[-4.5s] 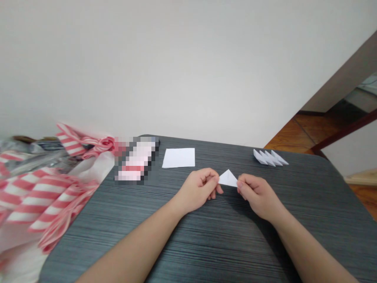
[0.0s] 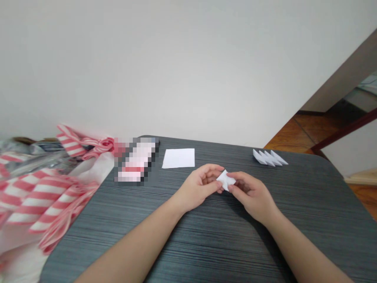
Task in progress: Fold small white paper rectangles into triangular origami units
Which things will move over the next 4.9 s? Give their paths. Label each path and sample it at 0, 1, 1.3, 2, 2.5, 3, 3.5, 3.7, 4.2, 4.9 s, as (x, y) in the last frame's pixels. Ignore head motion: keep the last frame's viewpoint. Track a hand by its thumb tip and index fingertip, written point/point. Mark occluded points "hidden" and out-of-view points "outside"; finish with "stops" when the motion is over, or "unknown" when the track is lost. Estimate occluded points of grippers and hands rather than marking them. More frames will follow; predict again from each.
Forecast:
folded white origami paper: (226, 180) (227, 182) (227, 182) (225, 191) (224, 192) (225, 183) (225, 184) (227, 181) (227, 185) (226, 186)
left hand: (225, 186)/(225, 172) (225, 185)/(226, 188) (225, 185)/(226, 190) (223, 184)/(224, 191) (223, 184)/(223, 190) (227, 191)/(226, 190) (227, 190)/(224, 192) (228, 189)/(223, 197) (227, 191)/(222, 200) (224, 182)/(222, 195)
right hand: (230, 187)/(225, 178) (226, 189)/(229, 197) (226, 189)/(229, 196) (223, 193)/(231, 205) (224, 194)/(230, 205) (229, 187)/(232, 200) (231, 184)/(234, 198) (233, 181)/(235, 194) (231, 183)/(236, 197) (229, 186)/(236, 199)

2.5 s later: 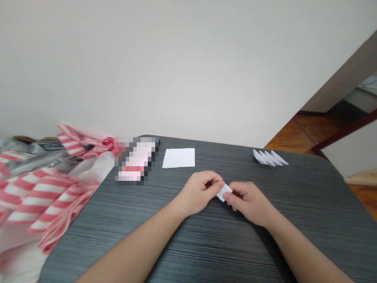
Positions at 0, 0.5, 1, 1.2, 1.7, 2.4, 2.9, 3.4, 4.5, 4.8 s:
folded white origami paper: (224, 193) (225, 184) (225, 185) (227, 182) (228, 185) (226, 186) (227, 194) (228, 197) (226, 183) (225, 183)
left hand: (224, 184)/(223, 191) (228, 192)/(226, 191) (227, 191)/(224, 193) (228, 190)/(223, 198) (227, 191)/(222, 200) (224, 183)/(222, 196) (226, 188)/(224, 201) (227, 191)/(225, 205) (222, 181)/(224, 189) (222, 182)/(222, 192)
right hand: (224, 195)/(230, 205) (229, 188)/(232, 201) (231, 185)/(234, 198) (233, 182)/(235, 195) (232, 184)/(236, 197) (230, 187)/(236, 200) (229, 187)/(232, 198) (229, 186)/(231, 197) (231, 188)/(227, 188) (230, 190)/(225, 190)

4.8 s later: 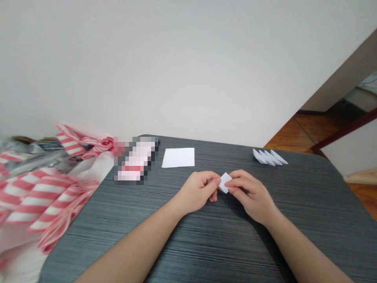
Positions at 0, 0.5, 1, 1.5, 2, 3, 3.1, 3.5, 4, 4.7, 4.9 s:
folded white origami paper: (225, 182) (228, 183) (227, 184) (228, 184) (227, 185) (226, 185) (226, 185) (226, 185) (226, 186) stops
left hand: (222, 180)/(222, 191) (226, 189)/(229, 191) (225, 185)/(226, 194) (225, 186)/(226, 194) (224, 185)/(225, 194) (224, 184)/(223, 195) stops
right hand: (230, 188)/(224, 188) (232, 182)/(230, 182) (230, 183)/(229, 173) (230, 184)/(232, 191) (229, 186)/(227, 188) (231, 183)/(235, 194) (231, 183)/(235, 196) (231, 185)/(229, 189) (231, 184)/(235, 195) stops

